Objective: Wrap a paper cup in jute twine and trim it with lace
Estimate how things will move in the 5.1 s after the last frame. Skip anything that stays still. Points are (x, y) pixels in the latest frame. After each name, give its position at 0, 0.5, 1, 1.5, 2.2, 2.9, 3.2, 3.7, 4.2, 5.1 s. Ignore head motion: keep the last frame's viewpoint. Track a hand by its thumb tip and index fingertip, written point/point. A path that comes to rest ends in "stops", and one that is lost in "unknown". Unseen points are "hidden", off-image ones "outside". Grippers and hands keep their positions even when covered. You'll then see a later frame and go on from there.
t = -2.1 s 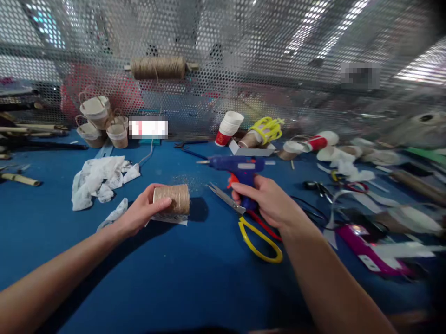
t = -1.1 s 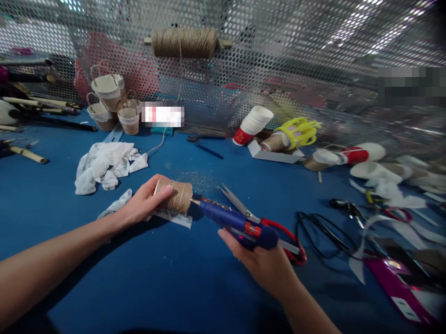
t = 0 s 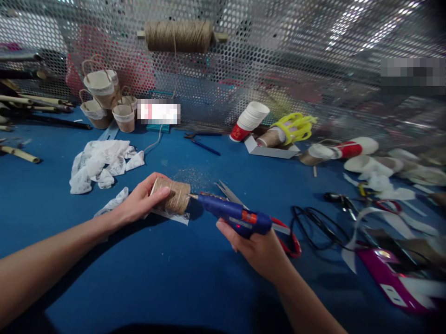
twine-wrapped paper cup: (171, 195) (172, 198) (171, 198) (172, 199) (172, 199) (172, 200) (172, 200) (173, 200) (173, 200) (182, 203)
blue hot glue gun: (237, 216) (236, 208) (238, 212) (237, 214) (242, 211) (243, 208) (244, 208) (241, 214) (240, 217) (249, 212)
left hand: (171, 187)/(169, 186) (171, 189)/(170, 186) (170, 192)/(170, 184) (169, 195)/(170, 185) (169, 197)/(170, 185) (169, 200)/(171, 185) (169, 200)/(171, 185) (170, 197)/(171, 185) (169, 195)/(171, 186) (171, 189)/(185, 190)
right hand: (220, 227)/(218, 228) (219, 217)/(223, 225) (219, 222)/(225, 232) (219, 223)/(225, 232) (224, 222)/(235, 236) (223, 218)/(239, 239) (224, 218)/(232, 233) (222, 223)/(229, 234) (222, 226)/(228, 233) (226, 221)/(221, 226)

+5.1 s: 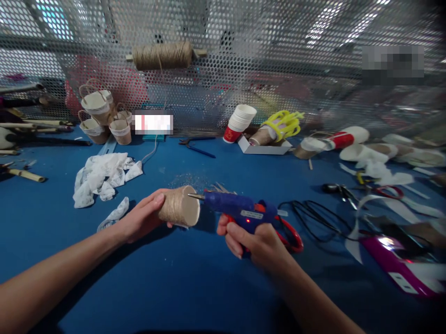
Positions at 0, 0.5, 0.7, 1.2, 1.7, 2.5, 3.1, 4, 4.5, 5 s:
twine-wrapped paper cup: (179, 207) (183, 215) (182, 211) (172, 195) (169, 192) (167, 191) (170, 193) (169, 191) (170, 184) (174, 190)
blue hot glue gun: (242, 210) (230, 208) (230, 211) (237, 218) (227, 216) (224, 217) (221, 218) (252, 182) (241, 173) (234, 179)
left hand: (167, 194)/(181, 195) (169, 202)/(185, 201) (168, 201)/(185, 199) (172, 203)/(163, 189) (172, 204)/(158, 187) (172, 200)/(156, 186) (174, 202)/(159, 187) (169, 191)/(164, 184) (170, 190)/(160, 183) (175, 201)/(165, 187)
right hand: (221, 220)/(218, 226) (217, 220)/(215, 233) (220, 221)/(216, 234) (219, 228)/(212, 224) (212, 224)/(211, 224) (211, 225)/(210, 224) (209, 225)/(210, 221) (237, 188)/(235, 189) (237, 177)/(238, 176) (232, 183)/(233, 184)

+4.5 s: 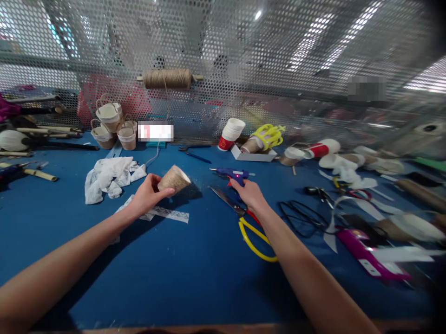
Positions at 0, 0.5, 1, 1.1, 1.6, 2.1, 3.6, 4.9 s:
twine-wrapped paper cup: (174, 181) (177, 187) (172, 192) stops
white lace strip: (167, 214) (167, 214) (165, 216) (166, 217) (158, 243) (158, 221) (159, 202) (162, 199)
left hand: (173, 189)/(163, 183) (177, 199)/(167, 187) (163, 208)/(157, 200) (161, 210)/(155, 206) (169, 241)/(173, 226) (168, 214)/(160, 218) (160, 197)/(156, 200) (163, 191)/(155, 197)
right hand: (231, 180)/(231, 180) (226, 185)/(227, 186) (185, 215)/(186, 217) (185, 214)/(186, 218) (171, 232)/(171, 223) (178, 215)/(180, 214) (177, 199)/(173, 196) (180, 197)/(178, 198)

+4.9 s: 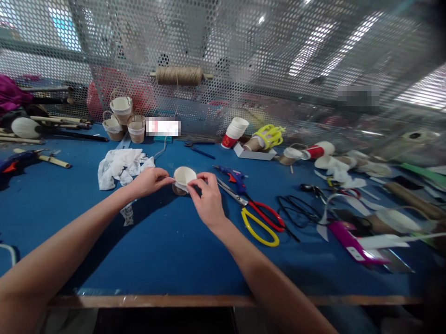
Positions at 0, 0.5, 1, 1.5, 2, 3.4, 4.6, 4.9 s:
twine-wrapped paper cup: (183, 181) (185, 198) (184, 209) (191, 222) (192, 224) (191, 211) (187, 212) (187, 213)
white lace strip: (178, 185) (181, 195) (182, 200) (187, 209) (189, 209) (189, 198) stops
left hand: (174, 181)/(166, 187) (175, 188)/(168, 191) (178, 196)/(170, 193) (177, 204)/(188, 197) (178, 201)/(191, 200) (192, 202)/(186, 193) (178, 191)/(191, 194) (176, 190)/(190, 195)
right hand: (190, 186)/(188, 187) (196, 196)/(197, 197) (199, 202)/(200, 205) (203, 208)/(203, 204) (206, 208)/(205, 208) (198, 199)/(198, 191) (212, 195)/(199, 187) (214, 197)/(198, 187)

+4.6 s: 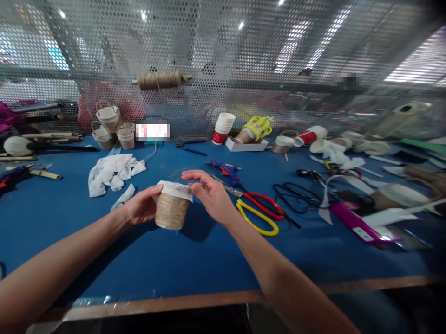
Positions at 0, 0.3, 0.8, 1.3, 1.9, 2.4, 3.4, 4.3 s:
twine-wrapped paper cup: (173, 206) (173, 207) (173, 210) (174, 207) (180, 193) (174, 203) (170, 196) (172, 200)
white lace strip: (175, 190) (175, 190) (174, 194) (173, 194) (184, 205) (185, 223) (179, 206) (178, 221)
left hand: (162, 185)/(178, 189) (160, 185)/(177, 190) (172, 195)/(177, 191) (179, 199)/(175, 191) (180, 218)/(175, 215) (182, 203)/(181, 187) (165, 177)/(179, 189) (180, 196)/(175, 192)
right hand: (193, 184)/(184, 180) (195, 185)/(183, 180) (181, 199)/(182, 202) (182, 200)/(186, 205) (188, 195)/(190, 199) (189, 201)/(187, 200) (183, 207)/(189, 206) (182, 204)/(184, 207)

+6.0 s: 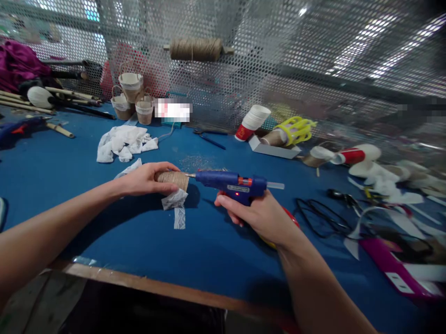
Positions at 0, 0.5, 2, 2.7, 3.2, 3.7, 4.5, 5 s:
blue hot glue gun: (233, 185) (233, 188) (231, 189) (232, 185) (235, 183) (238, 182) (241, 182) (242, 181)
right hand: (217, 197)/(219, 202) (215, 199)/(226, 210) (214, 200)/(230, 214) (216, 197)/(224, 210) (218, 194)/(223, 210) (221, 194)/(229, 211) (220, 195)/(236, 212) (222, 193)/(237, 211)

